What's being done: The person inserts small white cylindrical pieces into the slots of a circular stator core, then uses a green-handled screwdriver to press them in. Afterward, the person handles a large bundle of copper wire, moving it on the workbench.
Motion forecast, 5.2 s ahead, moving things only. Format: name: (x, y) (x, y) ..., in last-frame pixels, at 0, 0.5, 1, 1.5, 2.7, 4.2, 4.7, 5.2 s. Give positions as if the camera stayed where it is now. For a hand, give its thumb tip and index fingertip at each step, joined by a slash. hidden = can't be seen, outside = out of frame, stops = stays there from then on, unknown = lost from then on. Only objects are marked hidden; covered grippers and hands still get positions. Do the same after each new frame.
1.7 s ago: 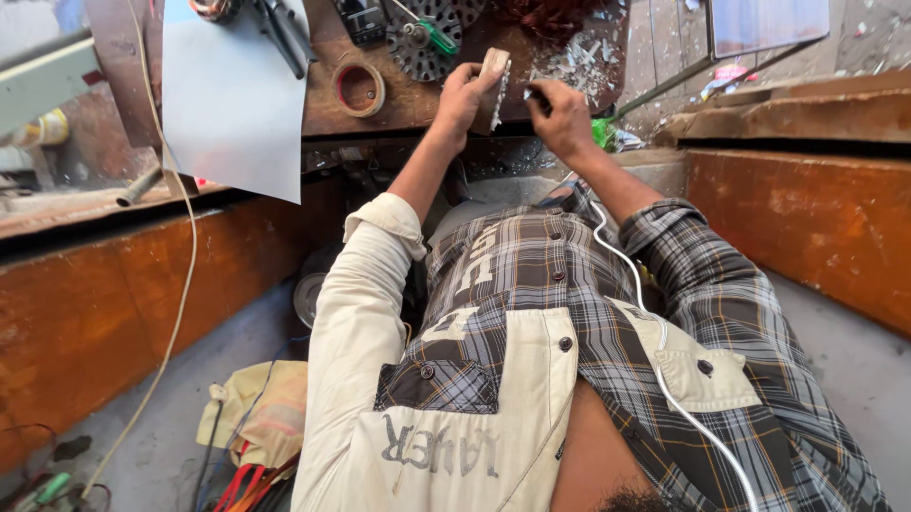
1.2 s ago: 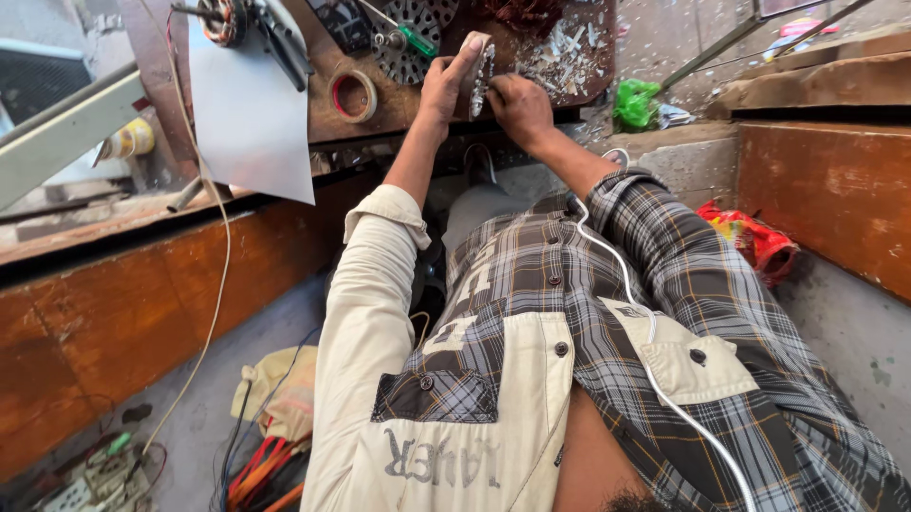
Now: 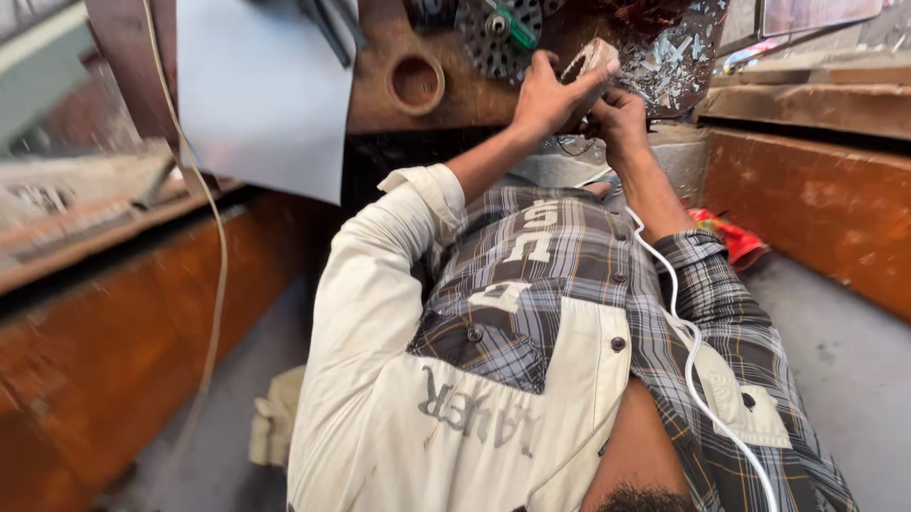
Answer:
circular slotted stator core: (589, 74) (579, 87) (572, 87) (572, 91) (573, 88) (564, 70) stops
left hand: (606, 74)/(548, 60) (595, 70)/(548, 64) (594, 66)/(556, 68) (593, 66)/(555, 70) (598, 58)/(560, 68) (542, 32)/(559, 56) stops
right hand: (587, 98)/(584, 105) (577, 99)/(573, 105) (584, 110)/(589, 104) (571, 110)/(582, 111) (572, 104)/(575, 103) (585, 97)/(591, 91) stops

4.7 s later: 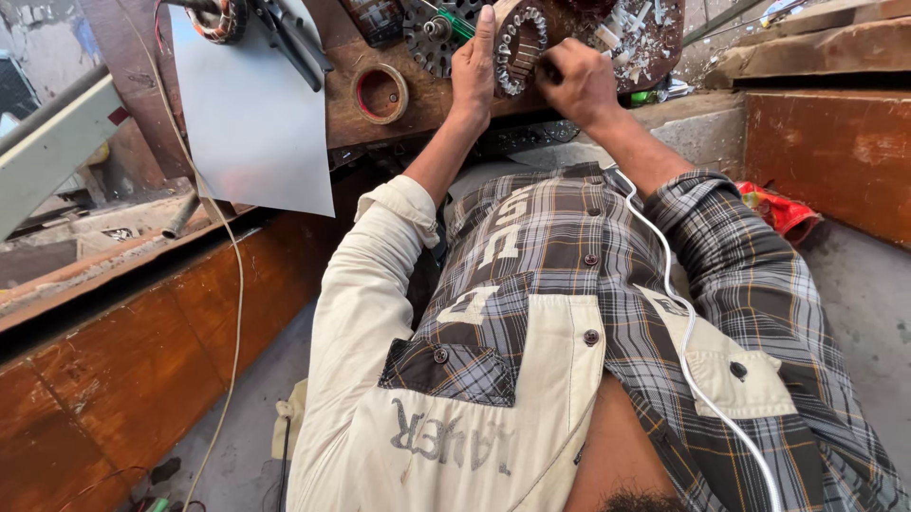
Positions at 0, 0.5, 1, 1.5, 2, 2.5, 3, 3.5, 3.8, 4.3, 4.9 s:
circular slotted stator core: (520, 50) (515, 46) (522, 41) (538, 43) (541, 37) (545, 62) (546, 73) (551, 73) (548, 53) (530, 69) (537, 73)
small white insulation piece: hidden hidden hidden hidden hidden hidden (533, 62) (506, 9) (542, 19) stops
left hand: (484, 22)/(505, 49) (482, 14)/(506, 38) (487, 7)/(513, 32) outside/(532, 26) outside/(534, 25) (507, 49)/(517, 48) (529, 63)/(525, 51) (495, 12)/(484, 1) (550, 50)/(521, 36) (541, 47)/(512, 32) (552, 57)/(538, 39)
right hand: (537, 69)/(542, 63) (542, 71)/(543, 60) (545, 57)/(551, 49) (555, 65)/(560, 57) (550, 87)/(568, 52) (561, 65)/(565, 31) (568, 86)/(575, 54) (581, 84)/(581, 57) (559, 86)/(563, 52) (545, 66)/(558, 44) (549, 71)/(560, 53)

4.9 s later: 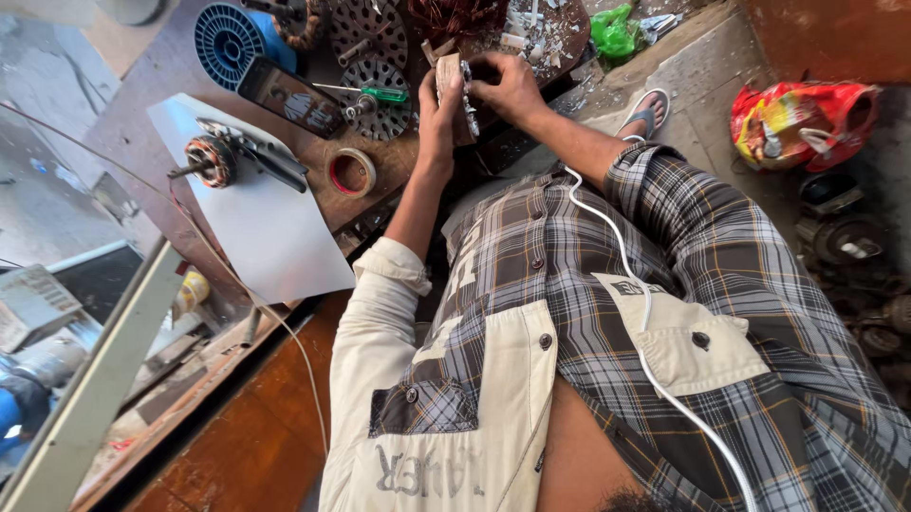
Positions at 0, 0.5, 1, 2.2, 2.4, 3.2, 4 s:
circular slotted stator core: (455, 97) (457, 98) (453, 99) (452, 94) (451, 95) (430, 108) (418, 141)
left hand: (455, 80)/(445, 66) (451, 84)/(450, 78) (450, 84)/(446, 76) (448, 72)/(446, 72) (445, 72)/(441, 73) (412, 95)/(432, 105) (389, 149)/(405, 129)
right hand: (469, 85)/(473, 63) (482, 81)/(481, 77) (475, 83)/(474, 79) (471, 74)/(468, 66) (469, 74)/(471, 73) (457, 100)/(458, 94) (407, 414)/(345, 364)

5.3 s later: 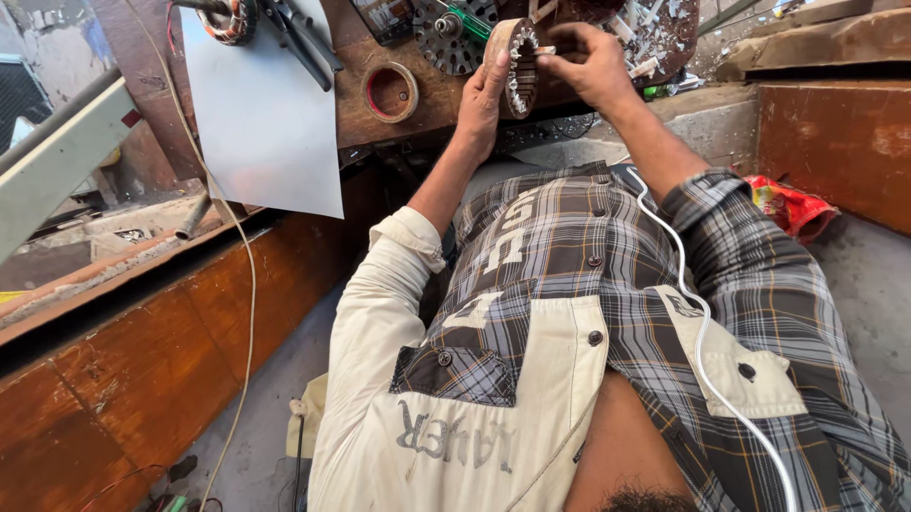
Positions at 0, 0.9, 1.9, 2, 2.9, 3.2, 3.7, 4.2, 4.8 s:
small white insulation piece: (545, 51) (552, 22) hidden hidden (562, 11) stops
left hand: (500, 60)/(520, 59) (504, 55)/(522, 51) (499, 54)/(519, 50) (500, 53)/(518, 47) (527, 84)/(530, 65) (505, 51)/(525, 50) (487, 49)/(510, 43) (494, 52)/(516, 42) (493, 53)/(518, 46)
right hand: (544, 60)/(548, 45) (540, 48)/(539, 36) (536, 40)/(534, 34) (538, 42)/(537, 36) (585, 14)/outside (545, 64)/(552, 44) (545, 52)/(543, 49) (538, 52)/(539, 49) (541, 61)/(542, 51)

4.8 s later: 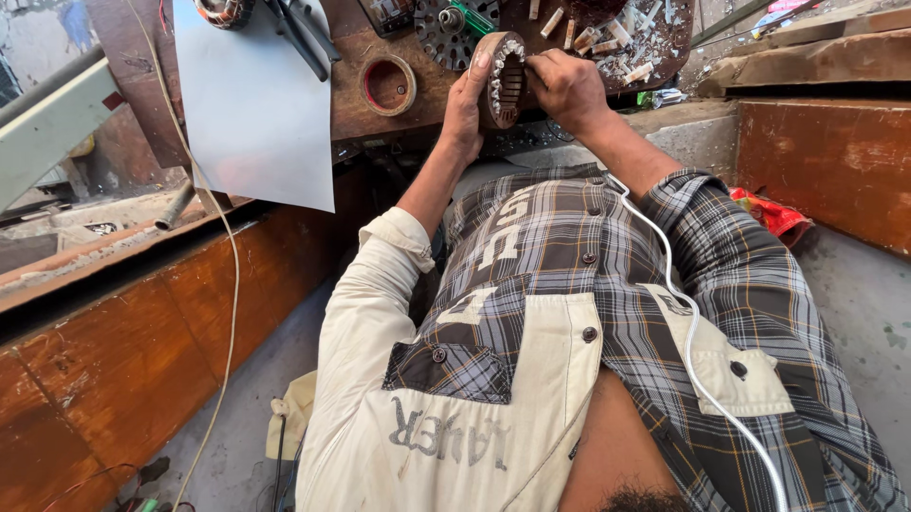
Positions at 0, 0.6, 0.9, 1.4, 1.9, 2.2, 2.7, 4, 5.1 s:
left hand: (482, 60)/(506, 55) (476, 60)/(500, 49) (481, 61)/(498, 55) (485, 60)/(499, 51) (482, 58)/(490, 49) (478, 59)/(493, 49) (479, 59)/(493, 46) (485, 59)/(488, 42) (491, 54)/(501, 40)
right hand: (528, 71)/(529, 61) (534, 70)/(537, 59) (527, 75)/(530, 65) (533, 68)/(538, 62) (516, 69)/(525, 50) (518, 65)/(521, 55) (524, 65)/(528, 54) (509, 62)/(515, 36) (528, 57)/(530, 49)

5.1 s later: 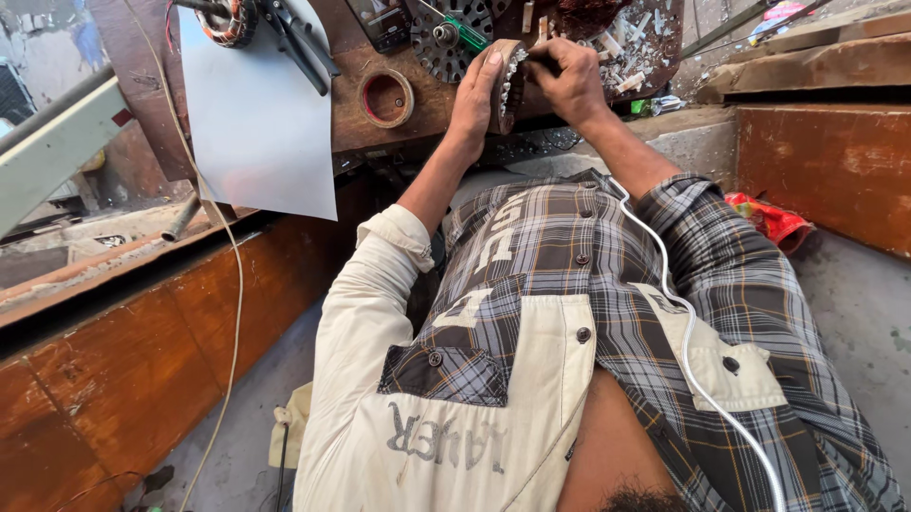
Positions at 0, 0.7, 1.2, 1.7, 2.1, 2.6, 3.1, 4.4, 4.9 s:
small white insulation piece: hidden hidden hidden hidden hidden (533, 59) (562, 29) hidden hidden
left hand: (492, 58)/(501, 45) (492, 52)/(501, 47) (487, 51)/(496, 50) (495, 51)/(503, 49) (513, 54)/(513, 52) (505, 52)/(509, 53) (494, 51)/(502, 53) (481, 64)/(498, 62) (478, 69)/(497, 64)
right hand: (528, 62)/(529, 55) (527, 59)/(527, 48) (522, 64)/(523, 45) (528, 61)/(530, 54) (529, 72)/(538, 53) (534, 76)/(544, 57) (568, 40)/(577, 31) (523, 79)/(525, 73) (537, 75)/(541, 66)

